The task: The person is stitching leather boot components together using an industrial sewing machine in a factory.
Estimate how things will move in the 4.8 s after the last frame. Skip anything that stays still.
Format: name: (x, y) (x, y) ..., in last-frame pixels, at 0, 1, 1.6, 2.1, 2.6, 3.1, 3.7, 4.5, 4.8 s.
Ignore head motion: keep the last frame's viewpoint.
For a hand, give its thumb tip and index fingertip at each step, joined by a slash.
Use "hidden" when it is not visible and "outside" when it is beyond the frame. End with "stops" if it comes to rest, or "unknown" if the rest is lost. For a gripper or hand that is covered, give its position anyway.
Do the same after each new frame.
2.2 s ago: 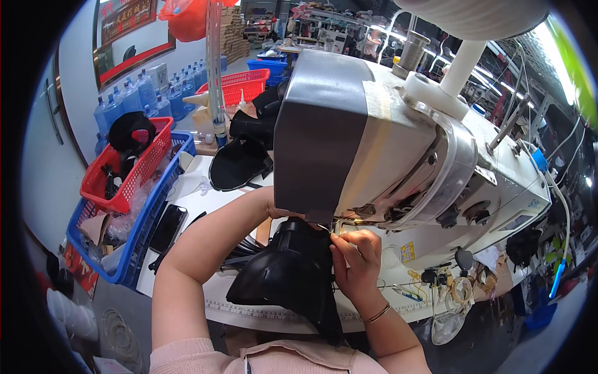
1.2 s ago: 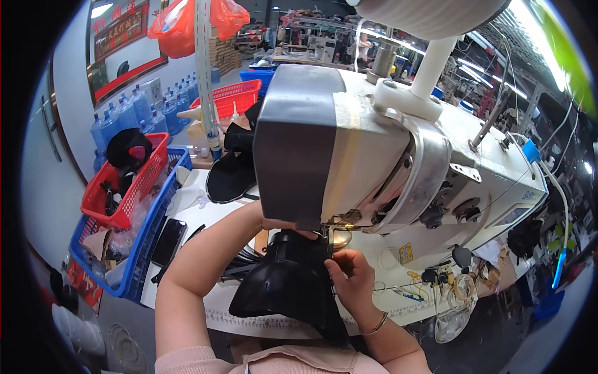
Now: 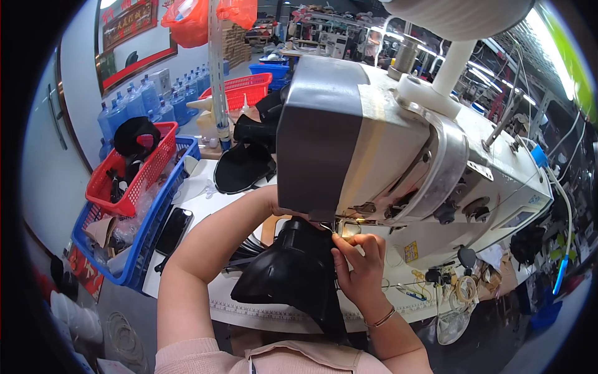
black leather boot upper: (292, 271) (296, 269) (300, 268) (300, 266) (302, 266) (292, 268) (299, 267) stops
left hand: (331, 217)/(340, 194) (333, 215)/(343, 195) (334, 211)/(344, 193) (335, 210)/(345, 193) (339, 208)/(348, 191) (333, 204)/(341, 189) (335, 206)/(345, 191) (332, 207)/(342, 194) (329, 210)/(338, 197)
right hand: (338, 250)/(339, 237) (340, 258)/(335, 244) (339, 254)/(335, 238) (343, 256)/(338, 240) (552, 217)/(547, 212) (538, 214)/(530, 209) (547, 208)/(544, 203) (464, 253)/(463, 257) (465, 254)/(463, 257)

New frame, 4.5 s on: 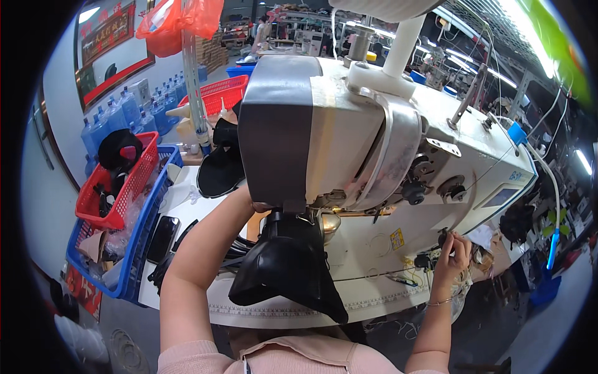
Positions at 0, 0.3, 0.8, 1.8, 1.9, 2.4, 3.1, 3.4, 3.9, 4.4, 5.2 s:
right hand: (451, 236)/(450, 240) (452, 237)/(450, 240) (453, 238)/(451, 237) (456, 239)/(453, 236) (457, 238)/(453, 235) (459, 237)/(453, 234) (535, 183)/(530, 177) (535, 186)/(530, 179) (526, 205)/(519, 196) (446, 269)/(451, 264) (401, 280)/(398, 276)

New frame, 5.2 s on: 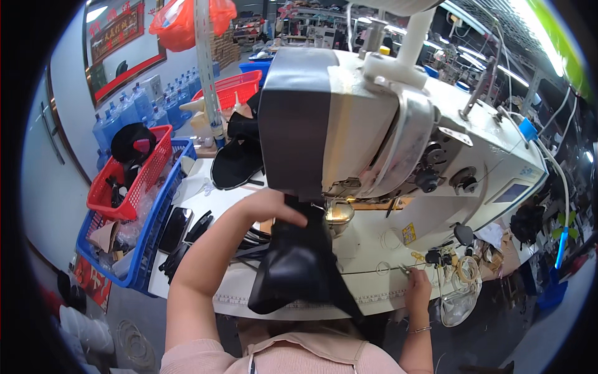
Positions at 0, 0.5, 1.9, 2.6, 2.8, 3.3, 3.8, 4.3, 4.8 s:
black leather boot upper: (299, 262) (298, 300) (289, 292) (279, 306) (267, 304) (277, 301) (211, 250) (152, 197) (232, 198)
small thread snips: (406, 271) (335, 313) (381, 264) (392, 262) stops
left hand: (302, 226)/(306, 204) (288, 333)/(299, 334) (237, 242)/(243, 244) (268, 237)/(259, 241) (258, 246)/(247, 250) (223, 226)/(235, 241) (152, 273)/(158, 267) (227, 271)/(241, 258) (196, 253)/(181, 239)
right hand: (411, 275)/(409, 270) (339, 316)/(331, 303) (374, 267)/(382, 254) (293, 284)/(289, 269) (290, 282)/(281, 268) (287, 275)/(283, 244) (278, 222)/(266, 218) (211, 219)/(209, 210) (257, 197)/(257, 189)

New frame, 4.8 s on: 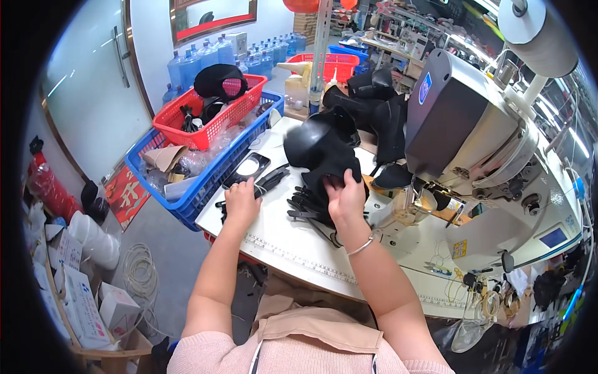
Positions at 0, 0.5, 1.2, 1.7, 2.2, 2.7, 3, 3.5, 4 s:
black leather boot upper: (327, 159) (331, 165) (331, 165) (331, 165) (331, 165) (337, 155) (370, 138) (377, 180) (376, 187)
tied bundle of black straps: (257, 189) (293, 212) (264, 194) (386, 220) (447, 249) (470, 224) stops
single black leather strap: hidden hidden hidden (356, 287) (448, 310) (390, 262) (428, 250) (435, 237) (437, 249)
left hand: (260, 200)/(250, 182) (294, 212)/(295, 202) (252, 194)/(262, 194) (357, 265)/(354, 253) (442, 255)/(438, 250) (326, 169)/(331, 172) (384, 161)/(383, 169) (391, 190)/(394, 187) (391, 197)/(377, 191)
right hand: (350, 166)/(350, 159) (296, 237)/(302, 230) (297, 245)/(301, 242) (357, 303)/(367, 304) (447, 316)/(440, 312) (395, 266)/(389, 263) (427, 252)/(425, 248) (434, 233)/(427, 233) (446, 231)/(435, 227)

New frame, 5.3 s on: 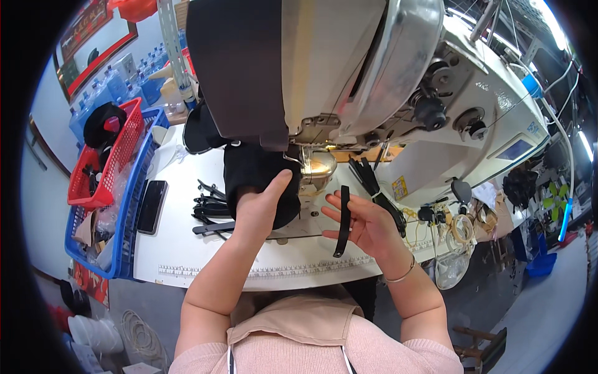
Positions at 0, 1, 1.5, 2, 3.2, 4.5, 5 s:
black leather boot upper: (260, 176) (242, 165) (244, 168) (244, 166) (252, 177) (262, 172) (257, 174)
single black leather strap: (344, 222) (325, 179) (339, 230) (276, 217) (254, 162) (255, 198) (255, 197)
left hand: (286, 174)/(271, 160) (297, 202)/(277, 183) (305, 207)/(283, 188) (301, 204)/(300, 192) (286, 166)/(292, 171) (298, 188)/(301, 191) (297, 189)/(302, 195)
right hand: (351, 203)/(336, 195) (320, 179)/(327, 181) (343, 226)/(334, 215) (304, 195)/(307, 194) (527, 180)/(528, 179) (539, 157)/(534, 149) (527, 159)/(522, 150)

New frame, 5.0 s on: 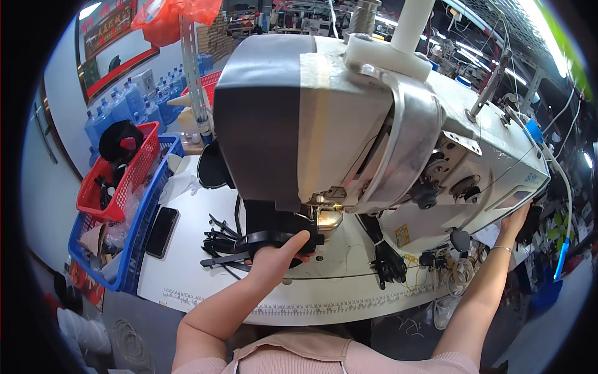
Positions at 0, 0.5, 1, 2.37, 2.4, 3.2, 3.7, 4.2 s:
black leather boot upper: (273, 223) (278, 226) (278, 226) (283, 247) stops
single black leather strap: (266, 238) (270, 285) (273, 297) (241, 275) stops
left hand: (306, 235)/(311, 239) (300, 288)/(294, 282) (284, 268)/(297, 257) (286, 233)/(306, 222) (286, 233)/(306, 222) (290, 232)/(306, 223) stops
right hand: (529, 198)/(525, 189) (306, 294)/(310, 282) (323, 252)/(327, 245) (316, 247)/(314, 240) stops

